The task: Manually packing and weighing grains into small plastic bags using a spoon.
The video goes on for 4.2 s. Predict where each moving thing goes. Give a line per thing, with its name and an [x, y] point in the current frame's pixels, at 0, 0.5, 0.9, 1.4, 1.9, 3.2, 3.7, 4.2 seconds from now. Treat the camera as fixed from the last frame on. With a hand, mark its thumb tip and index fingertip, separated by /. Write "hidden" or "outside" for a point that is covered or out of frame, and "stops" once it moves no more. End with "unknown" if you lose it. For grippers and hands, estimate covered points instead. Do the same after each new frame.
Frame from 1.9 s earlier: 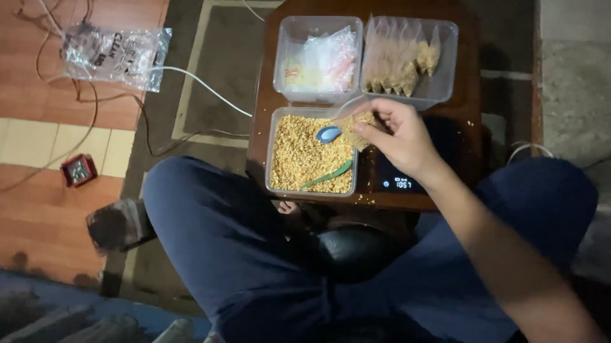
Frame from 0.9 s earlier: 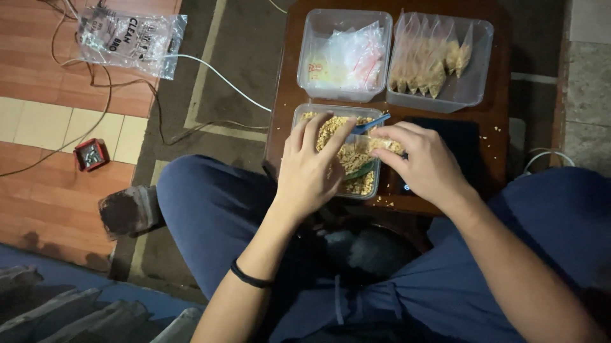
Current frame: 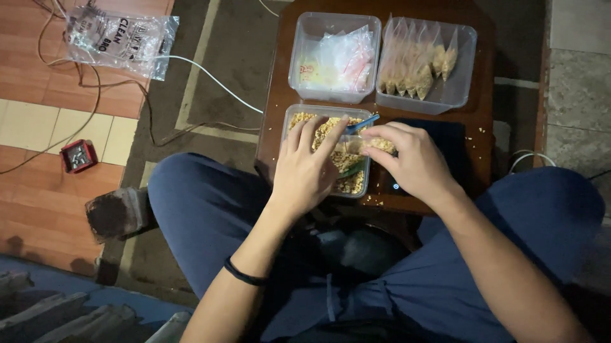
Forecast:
small grain-filled zip bag: [370, 146] [373, 143] [352, 142] [352, 148] [350, 148] [366, 147] stops
left hand: [325, 164]/[346, 120] [327, 152]/[325, 128] [359, 165]/[343, 156] [357, 169]/[341, 160] [362, 173]/[349, 151] [337, 163]/[342, 122] [336, 165]/[343, 125] [335, 170]/[341, 120]
right hand: [367, 152]/[363, 135] [368, 150]/[366, 135] [354, 146]/[355, 136] [362, 140]/[361, 126] [345, 160]/[349, 141] [369, 152]/[361, 136] stops

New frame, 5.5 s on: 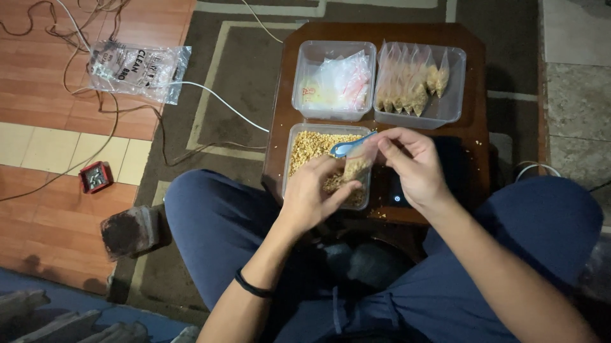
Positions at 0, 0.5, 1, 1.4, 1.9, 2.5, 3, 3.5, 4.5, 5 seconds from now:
small grain-filled zip bag: [358, 162] [346, 174] [365, 171] [438, 91] [430, 91] [429, 86] hidden hidden hidden hidden
left hand: [356, 186]/[343, 173] [351, 169]/[348, 165] [330, 155]/[334, 160] [327, 164]/[328, 171] [335, 172]/[336, 181] [389, 137]/[380, 126] [396, 91]/[391, 73] [395, 84]/[394, 60] [436, 78]/[421, 58] [419, 71]/[408, 57]
right hand: [380, 140]/[371, 139] [349, 165]/[351, 161] [376, 149]/[370, 143] [454, 82]/[453, 76] [412, 94]/[422, 91] [434, 97]/[441, 91] [426, 115]/[427, 118] [422, 118]/[422, 103] [450, 95]/[446, 82] [426, 108]/[427, 94]

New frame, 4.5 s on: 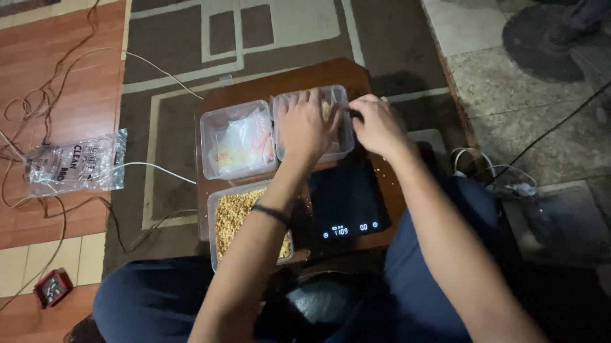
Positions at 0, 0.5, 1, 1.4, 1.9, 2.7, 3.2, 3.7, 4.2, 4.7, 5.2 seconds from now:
left hand: [337, 112]/[320, 99] [321, 111]/[308, 102] [324, 125]/[316, 107] [323, 99]/[315, 77] [310, 104]/[302, 98] [315, 104]/[300, 97] [315, 114]/[307, 106] [314, 113]/[309, 109] [276, 87]/[272, 84] [272, 149]/[261, 133] [249, 141]/[252, 140]
right hand: [355, 122]/[350, 111] [347, 135]/[347, 123] [336, 114]/[347, 109] [344, 99]/[351, 105] [336, 120]/[344, 102] [339, 121]/[344, 101] [338, 110]/[339, 112] [334, 124]/[330, 112] [329, 131]/[330, 130] [319, 118]/[313, 110] [316, 146]/[310, 136]

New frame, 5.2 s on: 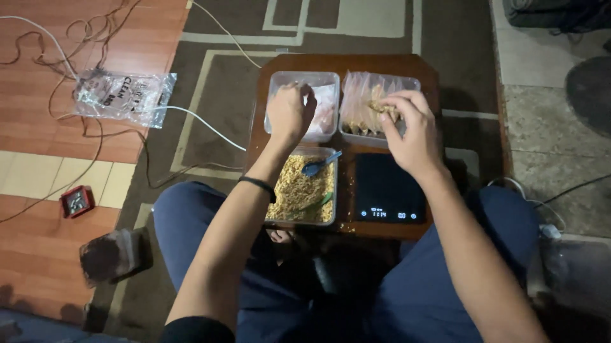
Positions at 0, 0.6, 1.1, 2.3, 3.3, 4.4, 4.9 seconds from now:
small clear zip bag: [307, 99] [317, 152] [347, 161] [340, 150] [326, 160] [327, 154] [323, 169]
left hand: [308, 96]/[310, 96] [314, 155]/[315, 151] [337, 164]/[337, 154] [322, 153]/[314, 156] [332, 177]/[322, 141] [306, 142]/[302, 147] [327, 179]/[331, 170]
right hand: [382, 115]/[380, 103] [329, 155]/[312, 146] [353, 168]/[344, 163] [364, 141]/[355, 149] [339, 163]/[342, 154] [355, 153]/[354, 154] [331, 178]/[336, 177]

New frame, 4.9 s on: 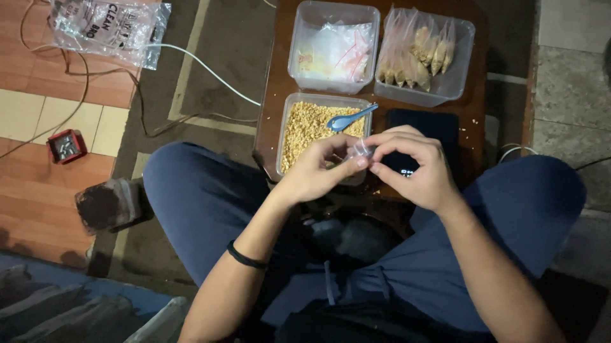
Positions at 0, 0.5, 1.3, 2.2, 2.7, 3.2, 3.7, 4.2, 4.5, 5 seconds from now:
small clear zip bag: [358, 152] [307, 124] [262, 107] [279, 108] [290, 121] [301, 127] [311, 137] [309, 130] [313, 135] [313, 135]
blue plastic spoon: [347, 120] [352, 122] [306, 127] [313, 132] [349, 125] [349, 127] [333, 121] [348, 131] [361, 120] [365, 105]
left hand: [364, 166]/[366, 152] [329, 130]/[320, 116] [264, 105]/[263, 94] [289, 112]/[278, 93] [312, 126]/[294, 103] [319, 140]/[299, 113] [325, 149]/[311, 120] [324, 139]/[308, 116] [324, 150]/[309, 121] [323, 147]/[311, 123]
right hand: [368, 164]/[375, 164] [380, 110]/[385, 101] [324, 134]/[318, 136] [331, 138]/[328, 136] [364, 118]/[359, 119] [364, 115]/[355, 113] [354, 115]/[347, 112] [361, 124]/[356, 126] [377, 109]/[369, 108] [387, 99]/[377, 99]

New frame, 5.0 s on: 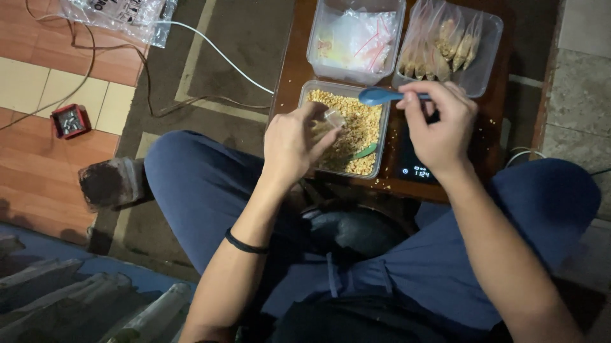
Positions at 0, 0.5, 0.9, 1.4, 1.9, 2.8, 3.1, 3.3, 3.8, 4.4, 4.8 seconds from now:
blue plastic spoon: [384, 96] [361, 118] [368, 112] [368, 121] [383, 105] [372, 120] [387, 105] [362, 113] [363, 127] [383, 105] [384, 99]
left hand: [337, 137]/[326, 111] [338, 132]/[321, 108] [342, 140]/[327, 111] [339, 131]/[323, 109] [343, 143]/[331, 112] [344, 134]/[327, 108] [344, 143]/[333, 114] [347, 140]/[333, 113] [341, 120]/[327, 109] [343, 140]/[330, 113] [343, 130]/[330, 111]
right hand: [408, 91]/[398, 90] [377, 112]/[369, 111] [386, 104]/[379, 100] [384, 115]/[382, 117] [406, 101]/[395, 96] [387, 112]/[379, 113] [408, 98]/[398, 97] [384, 112]/[377, 109] [378, 121]/[375, 119] [405, 101]/[394, 99] [408, 98]/[401, 93]

